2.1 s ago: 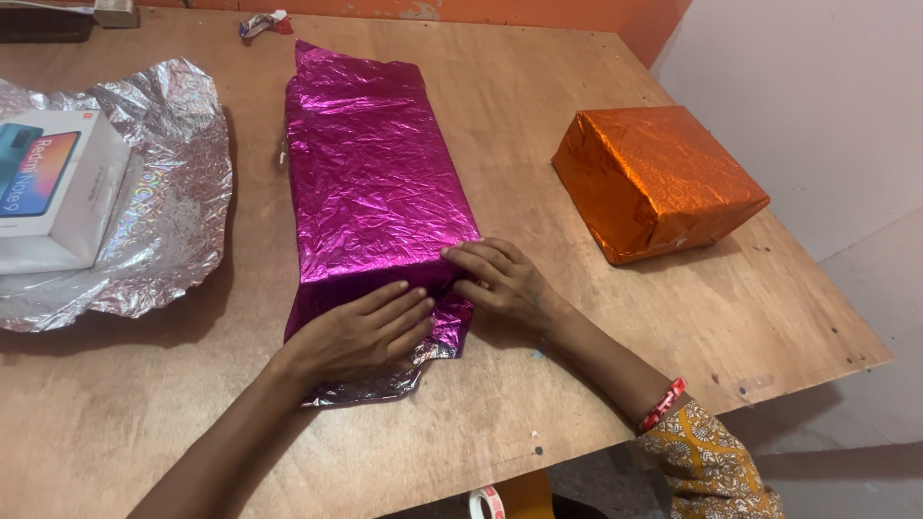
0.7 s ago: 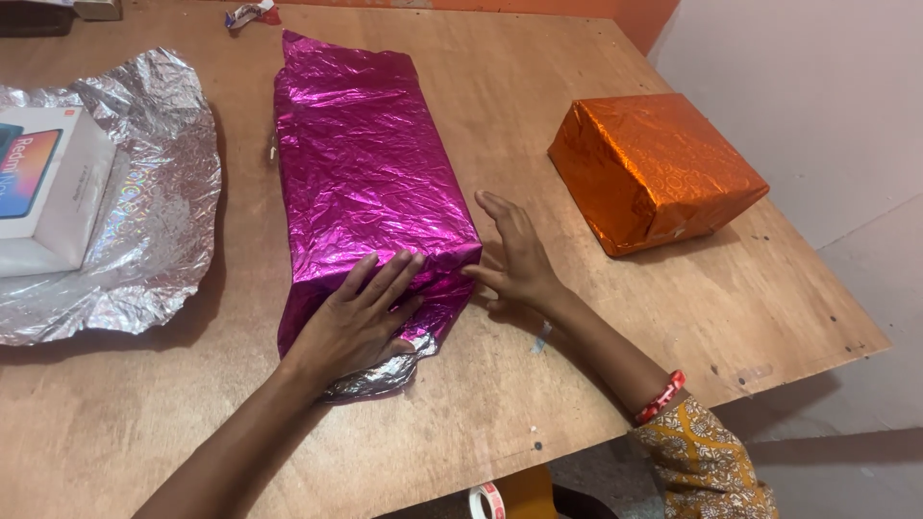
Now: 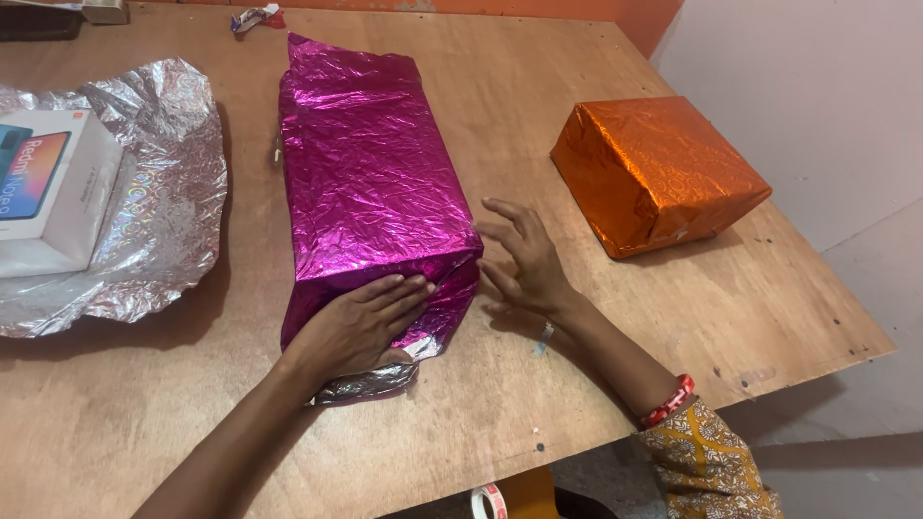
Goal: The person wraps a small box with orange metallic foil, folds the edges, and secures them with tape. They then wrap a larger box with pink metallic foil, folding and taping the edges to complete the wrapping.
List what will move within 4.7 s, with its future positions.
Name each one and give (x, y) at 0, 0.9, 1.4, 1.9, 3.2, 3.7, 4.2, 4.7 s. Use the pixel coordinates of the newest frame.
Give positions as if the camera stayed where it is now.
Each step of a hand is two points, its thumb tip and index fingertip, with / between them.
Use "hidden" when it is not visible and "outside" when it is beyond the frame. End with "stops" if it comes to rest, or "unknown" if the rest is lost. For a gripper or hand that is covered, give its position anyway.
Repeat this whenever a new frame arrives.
left hand: (417, 366)/(430, 294) (409, 363)/(416, 305) (410, 359)/(411, 307) (317, 347)/(281, 348) (309, 395)/(349, 360) (367, 355)/(358, 355) (389, 356)/(386, 334) (392, 367)/(397, 319)
right hand: (474, 263)/(477, 229) (459, 295)/(439, 279) (455, 332)/(429, 309) (455, 339)/(429, 314) (450, 342)/(430, 315) (452, 343)/(432, 315) (449, 342)/(431, 313) (447, 358)/(418, 328)

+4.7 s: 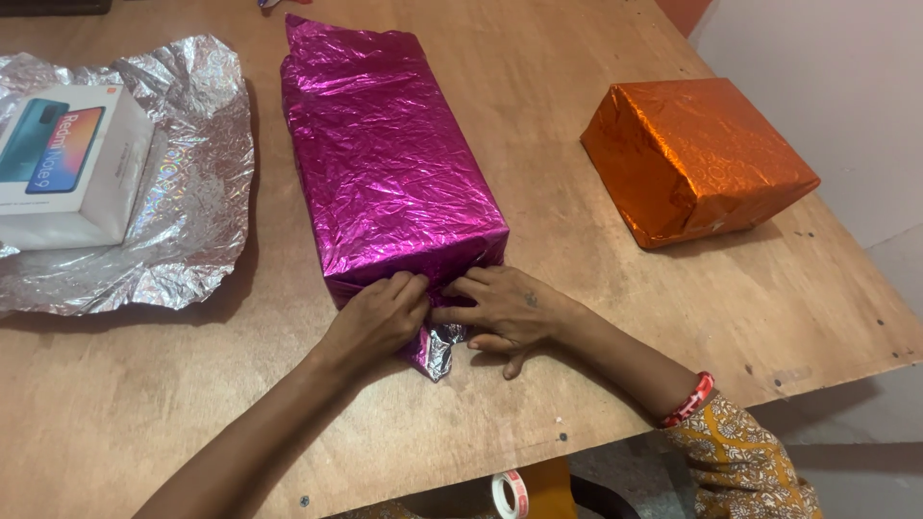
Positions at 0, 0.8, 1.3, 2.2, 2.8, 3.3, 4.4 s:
left hand: (412, 350)/(418, 304) (403, 418)/(396, 329) (361, 307)/(343, 267) (382, 285)/(378, 243) (378, 277)/(375, 236) (386, 273)/(377, 236) (390, 272)/(380, 235)
right hand: (467, 344)/(438, 313) (465, 343)/(437, 306) (468, 339)/(439, 307) (469, 406)/(426, 385) (465, 382)/(423, 361) (461, 354)/(440, 347) (467, 361)/(481, 367)

